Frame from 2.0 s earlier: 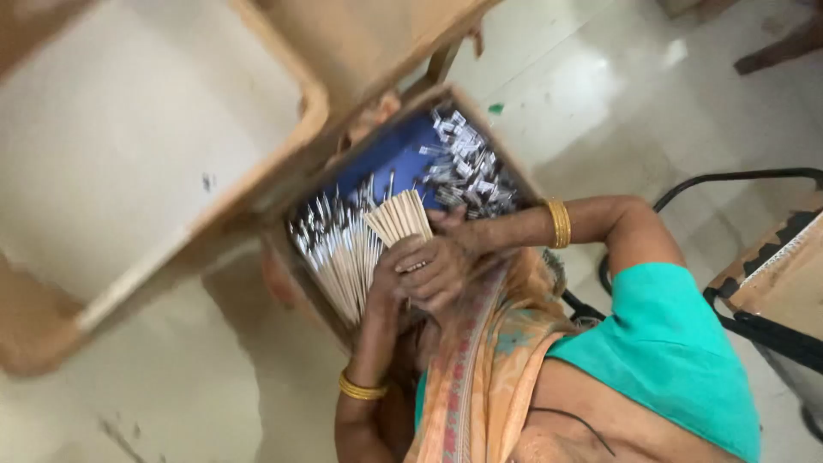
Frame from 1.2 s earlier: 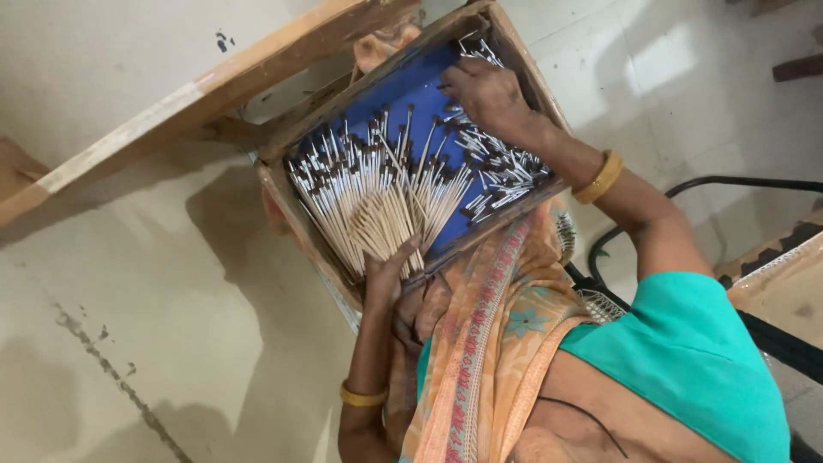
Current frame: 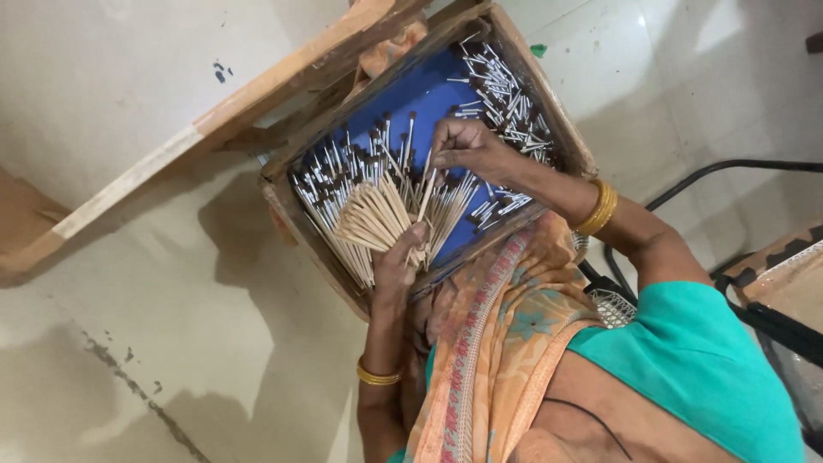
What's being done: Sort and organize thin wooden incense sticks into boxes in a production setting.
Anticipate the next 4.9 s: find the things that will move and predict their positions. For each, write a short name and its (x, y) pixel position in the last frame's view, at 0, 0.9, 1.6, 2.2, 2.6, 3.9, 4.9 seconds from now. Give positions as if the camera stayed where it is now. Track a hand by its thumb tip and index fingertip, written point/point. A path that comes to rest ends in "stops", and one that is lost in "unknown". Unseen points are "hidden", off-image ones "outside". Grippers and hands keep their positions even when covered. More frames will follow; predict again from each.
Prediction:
bundle of thin wooden sticks: (381, 224) (402, 226) (388, 207) (394, 207) (446, 234) (384, 227) (391, 211)
brush head with metal ferrule: hidden hidden (462, 120) (463, 143) hidden hidden hidden
left hand: (419, 226)/(416, 219) (428, 241)/(394, 230) (426, 214)/(423, 202) (428, 216)/(426, 207) (442, 226)/(430, 218) (417, 233)/(393, 226) (430, 215)/(422, 209)
right hand: (436, 159)/(436, 157) (470, 131)/(457, 119) (466, 107)/(468, 108) (469, 133)/(467, 135) (441, 154)/(446, 160) (456, 94)/(462, 76) (445, 153)/(447, 159)

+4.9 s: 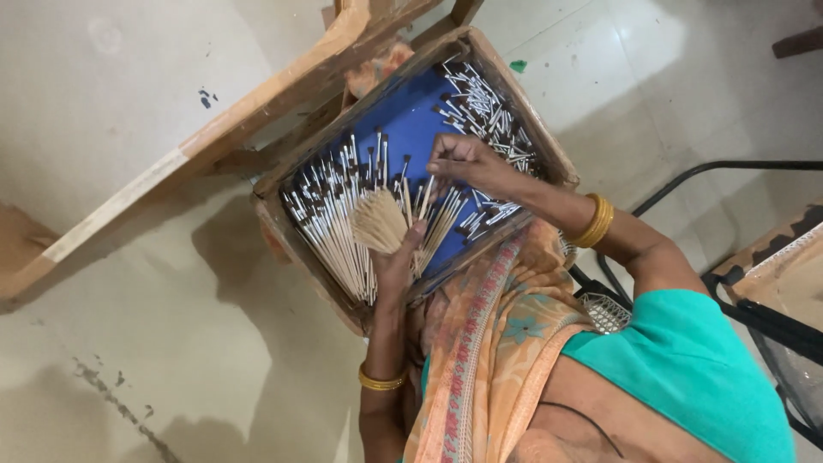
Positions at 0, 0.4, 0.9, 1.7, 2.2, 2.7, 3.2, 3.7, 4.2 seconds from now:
bundle of thin wooden sticks: (382, 223) (388, 237) (376, 219) (405, 239) (372, 221) (383, 219) (399, 238) (378, 221) (416, 240)
brush head with metal ferrule: hidden hidden hidden hidden (426, 141) (434, 165) hidden hidden hidden
left hand: (420, 225)/(412, 220) (412, 247)/(399, 231) (411, 220)/(410, 214) (424, 247)/(404, 229) (407, 222)/(406, 214) (413, 227)/(412, 223) (416, 247)/(411, 235) (410, 225)/(410, 217) (422, 244)/(407, 229)
right hand: (432, 164)/(435, 170) (443, 113)/(444, 107) (433, 142)/(430, 144) (445, 156)/(448, 140) (427, 134)/(427, 134) (435, 158)/(432, 163) (436, 121)/(454, 116) (426, 149)/(423, 153) (444, 161)/(443, 164)

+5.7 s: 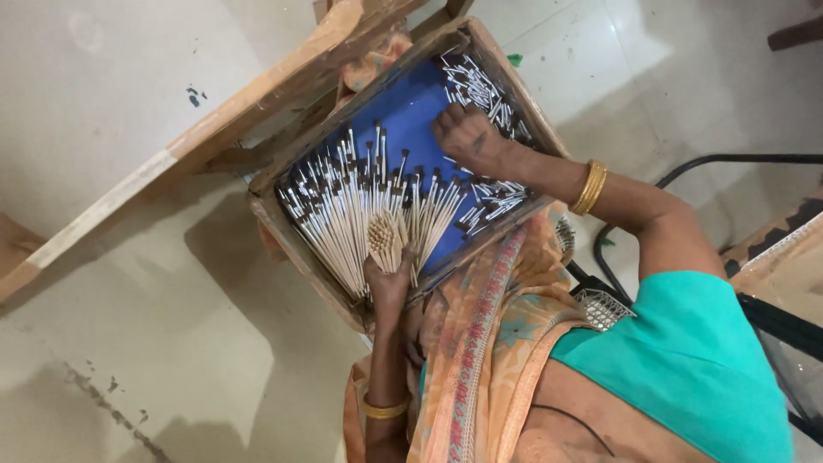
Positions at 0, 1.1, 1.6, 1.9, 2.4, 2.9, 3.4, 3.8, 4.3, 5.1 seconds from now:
bundle of thin wooden sticks: (385, 240) (400, 251) (365, 233) (379, 224) (381, 250) (375, 225) (414, 237) (372, 238) (380, 218) (370, 227)
brush head with metal ferrule: hidden hidden hidden hidden hidden hidden hidden (438, 66) (431, 165) hidden
left hand: (411, 246)/(384, 243) (414, 250)/(400, 240) (398, 236)/(376, 217) (411, 228)/(412, 222) (406, 255)/(401, 257) (407, 228)/(405, 217) (419, 243)/(410, 233) (395, 247)/(358, 255) (414, 221)/(414, 217) (406, 229)/(398, 221)
right hand: (455, 140)/(447, 124) (428, 138)/(440, 133) (433, 114)/(431, 107) (425, 156)/(425, 159) (457, 112)/(456, 103) (426, 151)/(423, 155) (433, 154)/(442, 153) (451, 91)/(437, 82) (432, 152)/(434, 154) (415, 152)/(415, 154)

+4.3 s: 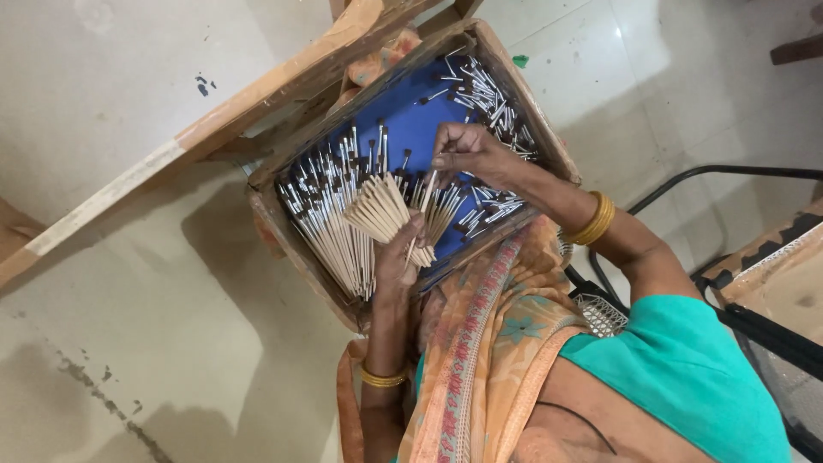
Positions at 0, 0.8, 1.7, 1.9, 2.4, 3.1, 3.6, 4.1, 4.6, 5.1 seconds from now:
bundle of thin wooden sticks: (385, 216) (373, 225) (372, 237) (368, 228) (383, 223) (366, 239) (384, 223) (382, 245) (367, 229) (402, 226)
brush head with metal ferrule: hidden hidden hidden (436, 73) (434, 164) hidden hidden hidden hidden hidden
brush head with metal ferrule: hidden hidden hidden hidden hidden hidden hidden hidden (435, 132) (435, 177)
left hand: (419, 221)/(418, 217) (410, 228)/(402, 220) (396, 238)/(391, 233) (400, 231)/(373, 217) (418, 225)/(414, 217) (391, 244)/(360, 237) (418, 227)/(415, 219) (398, 248)/(385, 237) (402, 232)/(379, 215) (425, 230)/(418, 218)
right hand: (438, 152)/(440, 154) (422, 151)/(421, 153) (455, 95)/(450, 76) (436, 98)/(437, 92) (437, 156)/(437, 157) (437, 86)/(428, 65) (434, 158)/(436, 161) (461, 81)/(453, 59) (435, 125)/(436, 124) (433, 174)/(435, 176)

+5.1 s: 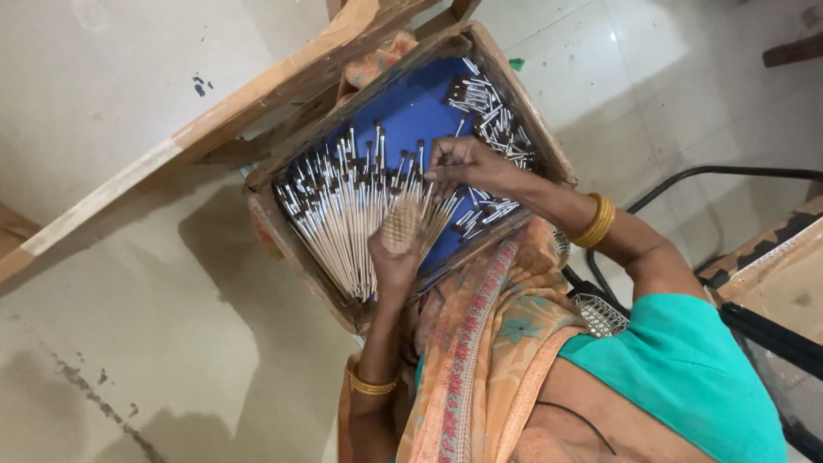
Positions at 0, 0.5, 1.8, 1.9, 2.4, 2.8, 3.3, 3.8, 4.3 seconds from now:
bundle of thin wooden sticks: (400, 226) (429, 223) (398, 239) (385, 245) (381, 213) (431, 235) (375, 233) (384, 217) (392, 227)
brush head with metal ferrule: hidden hidden hidden hidden (435, 156) (434, 182) hidden hidden hidden
brush head with metal ferrule: hidden hidden hidden hidden hidden hidden hidden (440, 149) (439, 174)
left hand: (423, 230)/(416, 218) (427, 242)/(417, 216) (412, 246)/(402, 234) (407, 252)/(398, 243) (413, 217)/(415, 211) (430, 225)/(421, 215) (400, 233)/(382, 220) (416, 219)/(419, 213) (429, 228)/(425, 220)
right hand: (431, 174)/(433, 176) (481, 112)/(466, 95) (459, 126)/(452, 113) (470, 107)/(455, 91) (440, 140)/(436, 144) (436, 166)/(436, 166) (460, 99)/(451, 90) (443, 147)/(436, 147) (445, 163)/(444, 164)

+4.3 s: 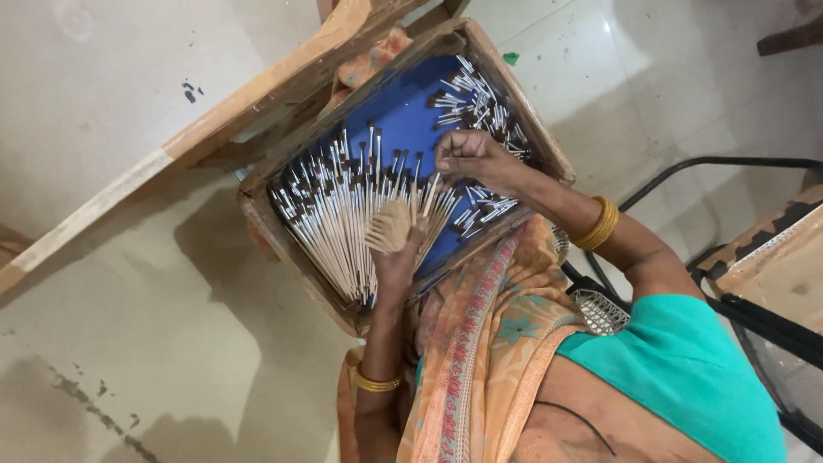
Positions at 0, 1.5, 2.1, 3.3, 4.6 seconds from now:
bundle of thin wooden sticks: (391, 228) (384, 211) (374, 247) (382, 243) (362, 231)
left hand: (429, 227)/(424, 220) (416, 212)/(411, 204) (398, 249)/(372, 248) (404, 245)/(388, 237) (387, 234)/(376, 226)
right hand: (443, 162)/(442, 163) (413, 152)/(423, 152) (460, 85)/(450, 80) (443, 76)/(440, 67) (416, 98)/(416, 84)

